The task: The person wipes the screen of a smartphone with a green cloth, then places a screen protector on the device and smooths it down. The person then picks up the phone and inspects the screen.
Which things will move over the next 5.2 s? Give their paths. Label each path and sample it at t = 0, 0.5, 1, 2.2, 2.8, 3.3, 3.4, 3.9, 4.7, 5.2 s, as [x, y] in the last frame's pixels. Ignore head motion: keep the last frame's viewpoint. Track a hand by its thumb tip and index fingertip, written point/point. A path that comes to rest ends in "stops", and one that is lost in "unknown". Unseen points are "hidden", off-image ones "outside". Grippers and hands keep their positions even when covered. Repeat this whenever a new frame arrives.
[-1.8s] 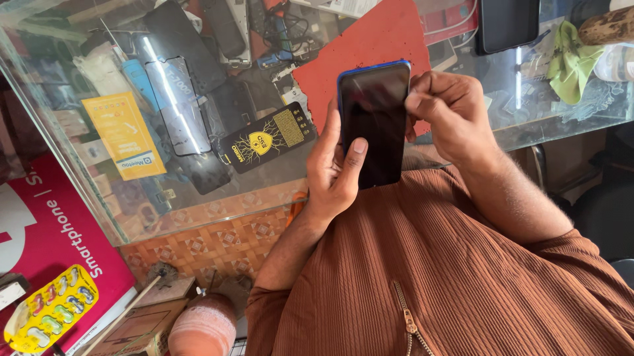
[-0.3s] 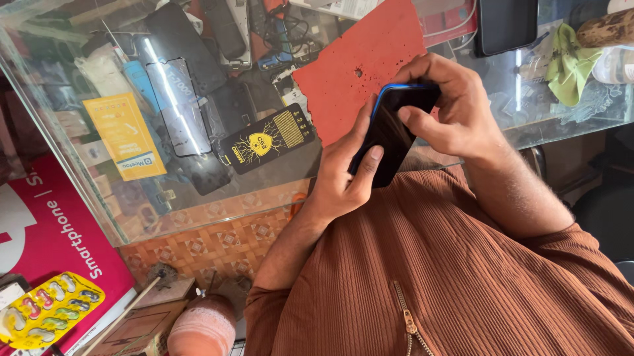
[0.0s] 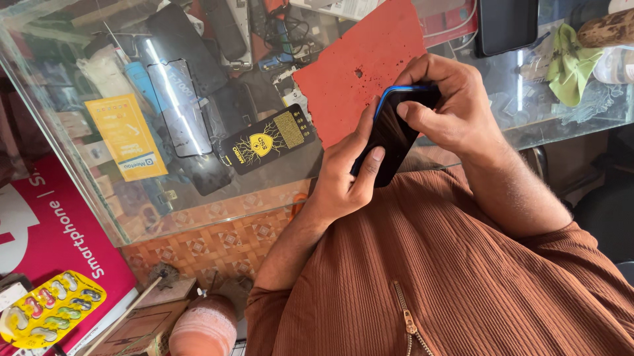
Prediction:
blue smartphone: [393, 134] [397, 136] [395, 130] [385, 121] [388, 123] [392, 125] [393, 126] [397, 127] [331, 95] [345, 103]
left hand: [381, 148]/[374, 100] [384, 149]/[377, 101] [372, 139]/[374, 99] [365, 140]/[356, 95] [369, 139]/[360, 95] [363, 129]/[365, 93] [362, 129]/[365, 95] [383, 140]/[378, 102] [335, 123]/[299, 92] [352, 131]/[313, 99]
right hand: [409, 106]/[405, 96] [439, 72]/[410, 93] [387, 123]/[401, 79] [393, 121]/[383, 81] [391, 124]/[384, 66] [391, 96]/[404, 70] [398, 80]/[405, 65] [399, 99]/[404, 79] [400, 140]/[377, 125] [408, 107]/[391, 128]

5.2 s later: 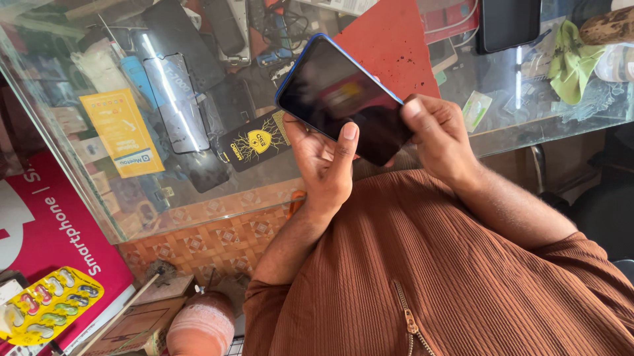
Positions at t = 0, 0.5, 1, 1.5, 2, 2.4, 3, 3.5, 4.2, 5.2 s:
blue smartphone: [346, 100] [343, 121] [346, 121] [344, 121] [343, 121] [343, 118] [341, 118] [345, 122] [347, 123] [353, 124]
left hand: [353, 128]/[314, 96] [337, 135]/[311, 107] [342, 138]/[317, 104] [338, 137]/[312, 106] [335, 133]/[299, 97] [333, 129]/[304, 101] [336, 134]/[300, 101] [342, 139]/[310, 112] [344, 137]/[310, 106] [353, 141]/[320, 112]
right hand: [410, 105]/[392, 126] [406, 129]/[399, 102] [432, 102]/[406, 103] [423, 118]/[403, 108] [436, 119]/[406, 108] [434, 117]/[398, 117] [407, 132]/[390, 110] [412, 126]/[395, 118] [417, 123]/[396, 122] [401, 125]/[401, 119]

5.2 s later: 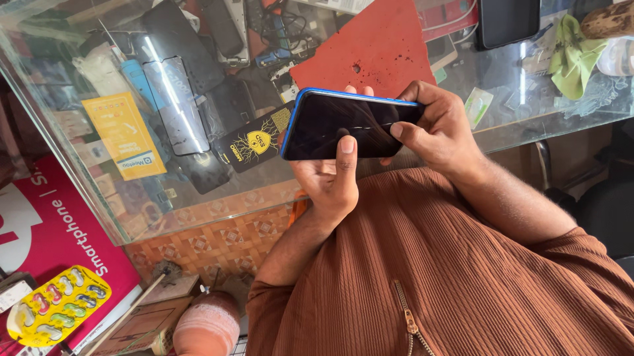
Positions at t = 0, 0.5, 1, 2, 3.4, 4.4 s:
blue smartphone: [350, 125] [350, 124] [345, 124] [406, 99] [442, 93] [431, 94]
left hand: [350, 141]/[316, 113] [350, 142]/[321, 111] [324, 136]/[292, 115] [330, 134]/[335, 109] [362, 156]/[381, 121] [377, 148]/[399, 123]
right hand: [398, 124]/[398, 118] [397, 126]/[397, 119] [413, 122]/[397, 104] [472, 72]/[463, 55] [475, 41]/[470, 22] [483, 86]/outside

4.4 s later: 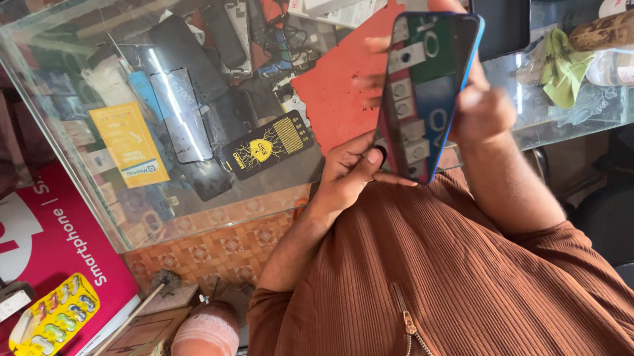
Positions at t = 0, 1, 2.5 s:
blue smartphone: [426, 97] [430, 105] [394, 66]
left hand: [375, 150]/[397, 126] [379, 157]/[398, 138] [368, 122]/[387, 108]
right hand: [474, 88]/[437, 0] [491, 109]/[441, 18] [439, 61]/[394, 32]

